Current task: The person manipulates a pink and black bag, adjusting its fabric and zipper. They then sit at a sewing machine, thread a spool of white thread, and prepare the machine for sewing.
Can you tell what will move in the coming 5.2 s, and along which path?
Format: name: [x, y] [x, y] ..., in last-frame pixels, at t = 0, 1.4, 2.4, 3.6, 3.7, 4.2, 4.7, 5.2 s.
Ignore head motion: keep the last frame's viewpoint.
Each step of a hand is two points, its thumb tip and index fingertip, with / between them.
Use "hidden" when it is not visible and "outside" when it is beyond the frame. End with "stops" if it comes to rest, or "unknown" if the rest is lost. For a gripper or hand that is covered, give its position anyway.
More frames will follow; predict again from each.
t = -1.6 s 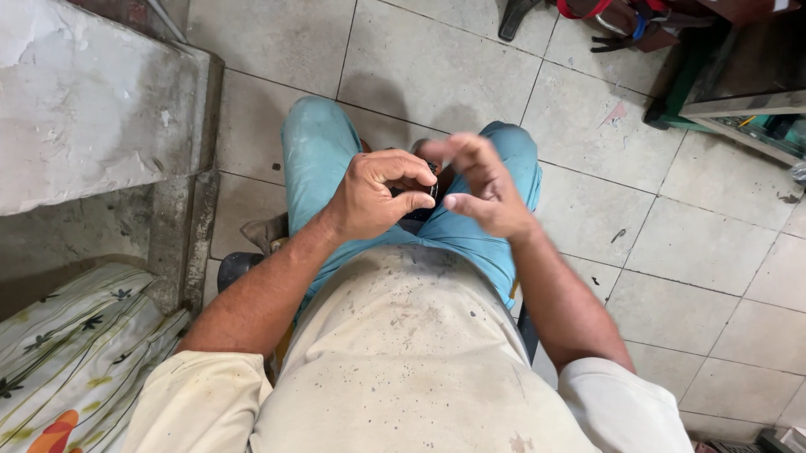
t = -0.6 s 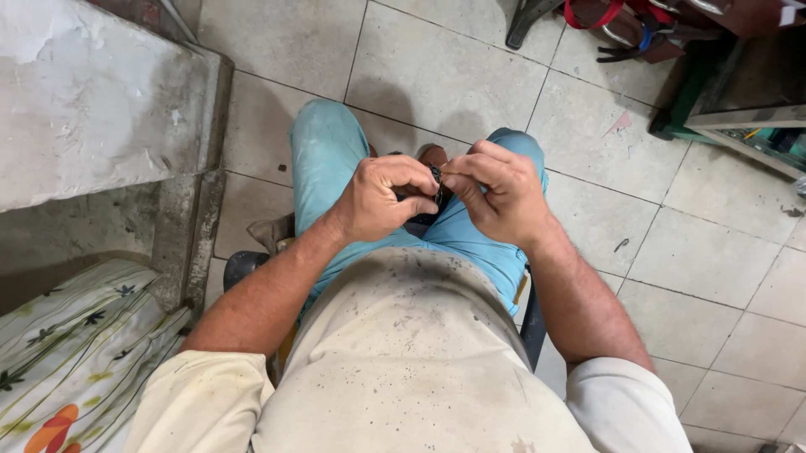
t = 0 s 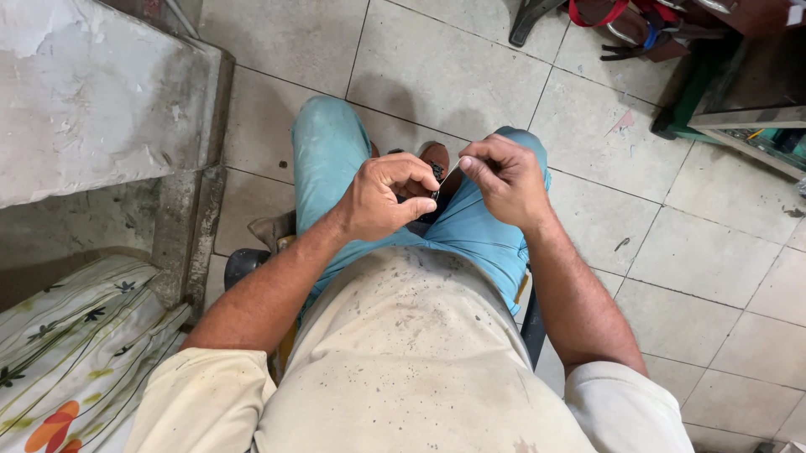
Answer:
white thread: [450, 174] [452, 169] [456, 178] [447, 194] [446, 193] [450, 200] [450, 192] [435, 215]
left hand: [436, 201]/[435, 185] [428, 173]/[443, 168] [437, 182]/[439, 173] [438, 189]/[445, 176] [439, 190]/[445, 174] [436, 199]/[445, 185] [439, 205]/[446, 195] [434, 202]/[439, 194]
right hand: [461, 157]/[460, 161] [476, 162]/[467, 160] [463, 195]/[468, 169] [441, 193]/[444, 195] [440, 194]/[443, 196] [450, 199]/[454, 201] [454, 184]/[457, 186] [438, 226]/[437, 227]

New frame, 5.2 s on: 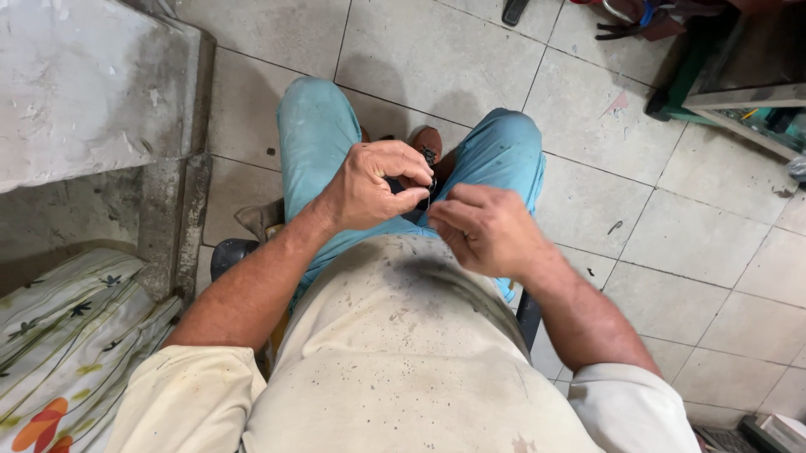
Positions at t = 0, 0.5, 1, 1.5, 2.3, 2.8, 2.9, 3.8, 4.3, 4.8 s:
white thread: [428, 204] hidden hidden hidden [414, 205] [414, 205] [414, 205] [415, 206] [422, 189] [430, 171]
right hand: [432, 215]/[431, 216] [415, 217]/[413, 223] [414, 213]/[418, 222] [415, 220]/[416, 224] [421, 217]/[417, 221] [435, 189]/[430, 195] [424, 216]/[422, 221] [424, 216]/[419, 218] [425, 208]/[422, 212] [438, 173]/[434, 180]

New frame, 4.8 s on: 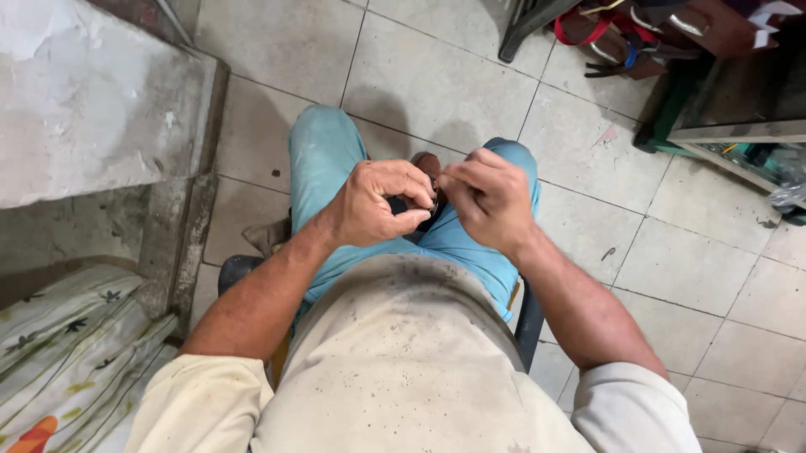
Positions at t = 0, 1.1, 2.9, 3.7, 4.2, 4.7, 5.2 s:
small metal bobbin: [432, 208] [490, 151] [598, 238] [548, 223] [544, 228] [543, 228] [523, 221]
white thread: [436, 191] [552, 131] hidden [536, 240] [529, 244] [548, 210] [513, 234]
left hand: [427, 210]/[430, 205] [486, 153]/[489, 147] [586, 236]/[612, 233] [540, 225]/[546, 224] [535, 229]/[546, 230] [533, 228]/[545, 227] [518, 225]/[524, 222]
right hand: [443, 194]/[439, 200] [642, 115]/[637, 120] unknown

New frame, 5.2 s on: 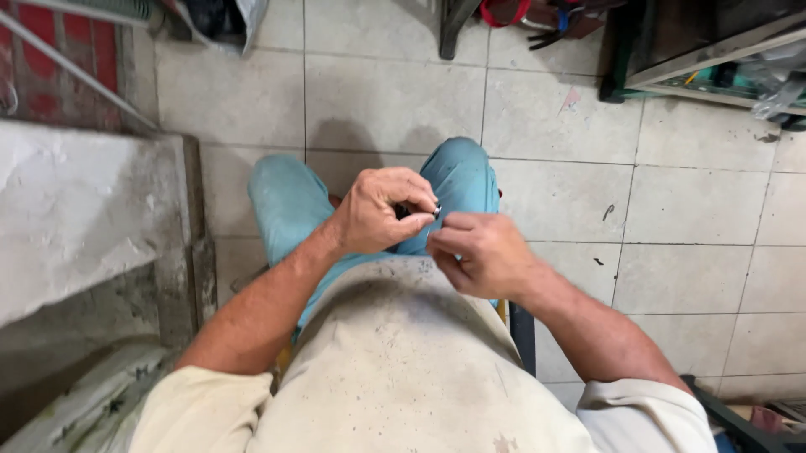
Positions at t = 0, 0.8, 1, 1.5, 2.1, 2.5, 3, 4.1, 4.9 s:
right hand: [438, 240]/[436, 247] [445, 226]/[440, 228] [445, 213]/[440, 220] [448, 213]/[445, 222] [439, 223]/[432, 225] [429, 235]/[426, 245] [430, 224]/[426, 225] [434, 229]/[424, 229] [432, 239]/[427, 243]

